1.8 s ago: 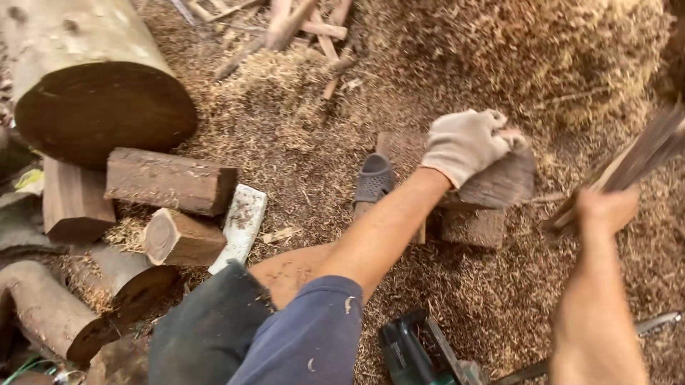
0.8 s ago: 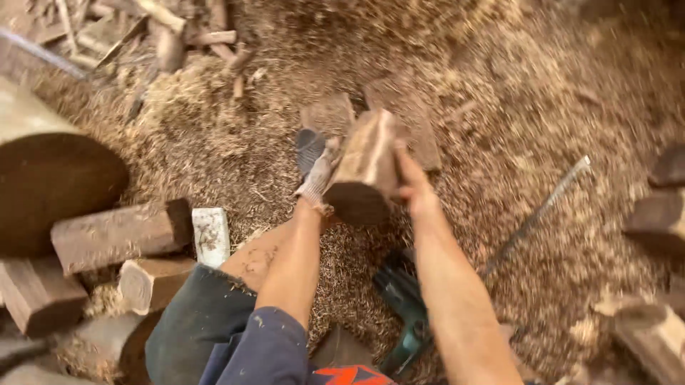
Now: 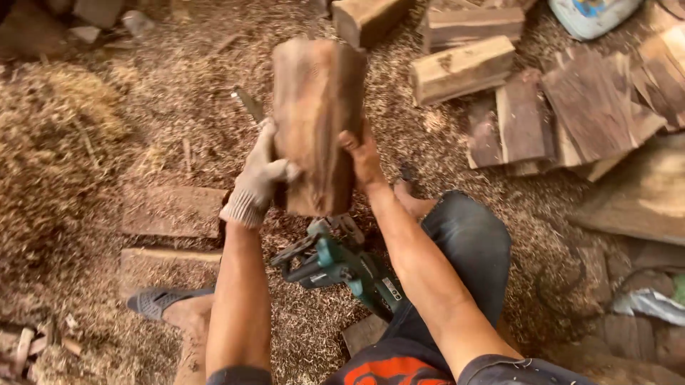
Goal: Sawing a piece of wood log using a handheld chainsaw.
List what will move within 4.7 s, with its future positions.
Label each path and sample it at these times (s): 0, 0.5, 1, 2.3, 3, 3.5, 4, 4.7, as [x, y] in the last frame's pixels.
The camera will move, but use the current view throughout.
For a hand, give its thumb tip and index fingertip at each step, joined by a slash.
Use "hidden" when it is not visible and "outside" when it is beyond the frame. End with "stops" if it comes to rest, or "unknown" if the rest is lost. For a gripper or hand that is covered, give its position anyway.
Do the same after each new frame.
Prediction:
log with pale yellow streaks: hidden outside outside outside outside outside [322, 7] [329, 31]
trimmed reddish-brown wood block: [318, 126] [400, 145] [358, 110] [351, 105] [345, 135] stops
brown wood slab with pale edge: [369, 17] [369, 17] [369, 17] [358, 16] [320, 26] [262, 52] [244, 104] [240, 104]
left hand: [296, 166]/[281, 118] [398, 176]/[369, 142] [348, 182]/[318, 155] [342, 116]/[321, 117] [290, 52]/[268, 62] [265, 33]/[242, 36] [276, 96]/[245, 94] [277, 101]/[245, 100]
right hand: [346, 142]/[349, 112] [414, 141]/[429, 133] [346, 112]/[346, 109] outside [342, 14]/[357, 12] [296, 26]/[298, 20] outside outside/[341, 6]

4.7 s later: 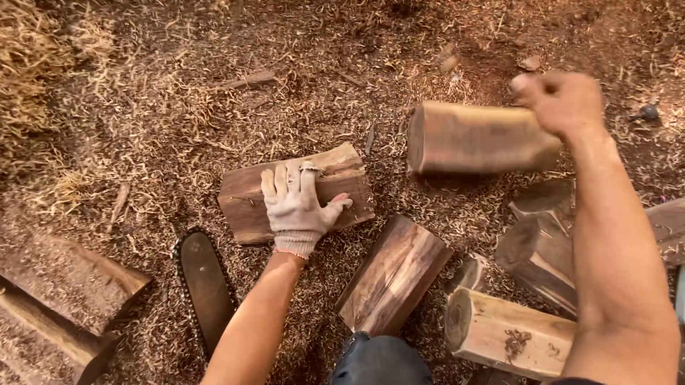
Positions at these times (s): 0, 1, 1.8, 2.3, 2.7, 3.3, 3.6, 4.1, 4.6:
teal electric chainsaw: [209, 299] [209, 299] [209, 299] [209, 299] [209, 299] [209, 299] [209, 299] [209, 299] outside
log with pale yellow streaks: [484, 139] [447, 130] [449, 140] [476, 258] [195, 325] [137, 291] [88, 280] [108, 240] [108, 240]
brown wood slab with pale edge: [296, 194] [349, 196] stops
left hand: [350, 195]/[307, 167] [427, 119]/[399, 106] [447, 175]/[406, 157] [397, 369]/[375, 297] outside/[66, 384] [47, 351]/[54, 342] [6, 371]/outside outside/[177, 371] outside/[244, 366]
right hand: [514, 87]/[521, 103] [473, 119]/[485, 92] [500, 112]/[491, 130] [552, 234]/[539, 221] [143, 366]/[173, 322] [90, 344]/[140, 294] outside/[218, 369] outside outside

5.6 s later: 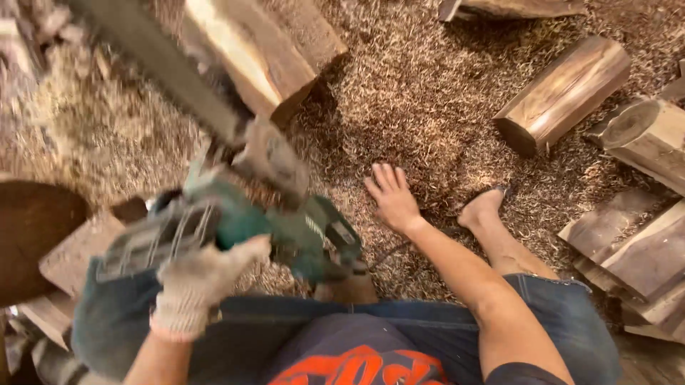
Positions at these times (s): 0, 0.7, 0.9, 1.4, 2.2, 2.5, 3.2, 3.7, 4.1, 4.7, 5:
teal electric chainsaw: [252, 214] [297, 228] [303, 226] [296, 236] [325, 202] [328, 198] [321, 200] [320, 198] stops
clump of wood shavings: [401, 144] [393, 94] [402, 44] [316, 47] [316, 47] [316, 47] [316, 47] hidden hidden hidden hidden
left hand: [272, 241]/[238, 231] [314, 254]/[285, 221] [317, 252]/[281, 213] [303, 246]/[274, 201] [317, 215]/[299, 214] [321, 211]/[296, 218] [309, 206]/[296, 208] [306, 200]/[293, 202] [307, 195]/[289, 201] [304, 189]/[283, 201] [306, 189]/[283, 193]
right hand: [383, 206]/[368, 178] [405, 120]/[395, 135] [420, 55]/[415, 69] [381, 25]/outside [357, 263]/[379, 238] [366, 259]/[376, 238] [371, 264]/[375, 244] [370, 265]/[375, 246] [368, 262]/[375, 246] [355, 265]/[374, 249] [342, 270]/[377, 246]

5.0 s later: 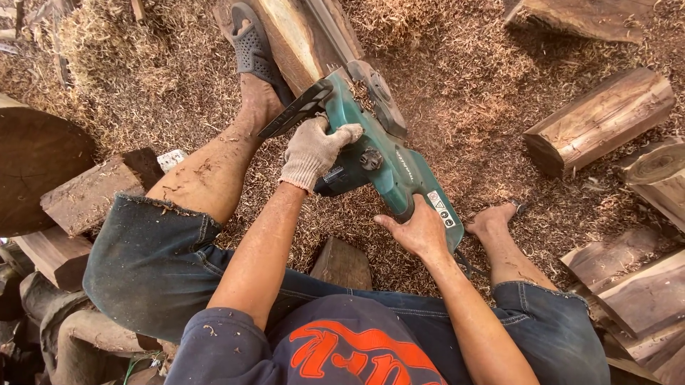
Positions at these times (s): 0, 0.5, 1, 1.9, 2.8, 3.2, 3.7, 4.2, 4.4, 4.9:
left hand: [363, 129]/[333, 136] [366, 134]/[338, 143] [364, 138]/[338, 142] [358, 130]/[340, 136] [355, 123]/[340, 135] [355, 118]/[340, 132] [366, 126]/[342, 137] [366, 132]/[345, 137] [368, 134]/[348, 138] [362, 127]/[339, 133]
right hand: [374, 220]/[408, 207] [391, 215]/[402, 202] [394, 213]/[400, 201] [376, 221]/[402, 210] [365, 231]/[405, 211] [364, 233]/[404, 213] [382, 213]/[400, 199] [386, 208]/[398, 191] [387, 207]/[398, 190] [387, 212]/[404, 200]

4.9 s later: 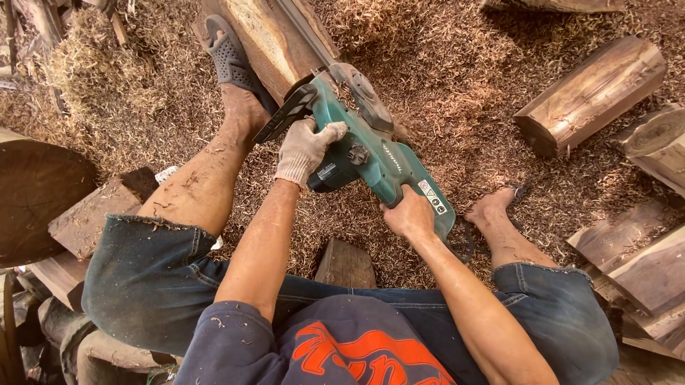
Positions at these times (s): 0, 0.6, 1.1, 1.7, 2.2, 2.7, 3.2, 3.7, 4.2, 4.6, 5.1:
teal electric chainsaw: [359, 139] [384, 152] [405, 166] [388, 198] [388, 198] [388, 198] [428, 162] [421, 162] [355, 155] [346, 153] [347, 152]
log with pale yellow streaks: [273, 43] [273, 43] [273, 43] [223, 35] [264, 26] [249, 53] [253, 36] stops
left hand: [345, 127]/[324, 134] [392, 163]/[366, 155] [402, 175]/[376, 179] [239, 66]/[239, 79] [288, 51]/[268, 47] [258, 58]/[224, 73] [432, 182]/[402, 162] [439, 181]/[403, 182] [342, 157]/[330, 166] [335, 158]/[317, 174] [337, 154]/[318, 175]
right hand: [382, 208]/[398, 194] [396, 229]/[413, 205] [390, 202]/[396, 206] [289, 88]/[323, 31] [309, 74]/[329, 19] [349, 131]/[362, 106] [435, 196]/[464, 167] [405, 219]/[428, 183] [379, 232]/[405, 199] [375, 220]/[396, 201] [380, 218]/[395, 200]

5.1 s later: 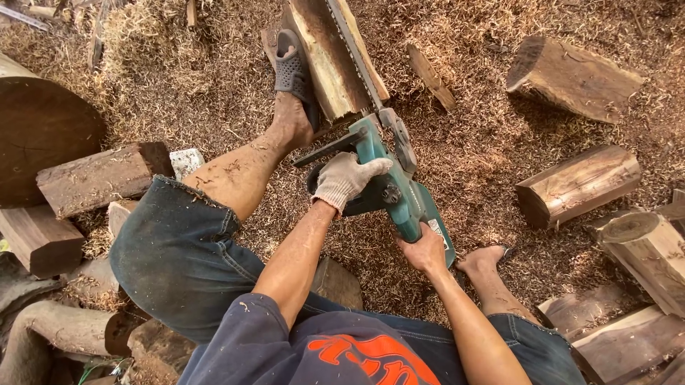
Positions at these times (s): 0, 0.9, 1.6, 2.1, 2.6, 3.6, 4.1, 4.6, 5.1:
left hand: [390, 166]/[363, 181] [390, 156]/[359, 178] [383, 147]/[369, 165] [384, 141]/[373, 159] [384, 131]/[374, 152] [380, 124]/[358, 144] [379, 125]/[356, 145] [373, 129]/[361, 148] [380, 140]/[366, 156]
right hand: [397, 240]/[411, 228] [402, 241]/[410, 230] [401, 246]/[410, 232] [394, 244]/[409, 234] [383, 240]/[411, 234] [383, 242]/[411, 232] [385, 242]/[412, 234] [390, 243]/[408, 232] [400, 245]/[406, 229]

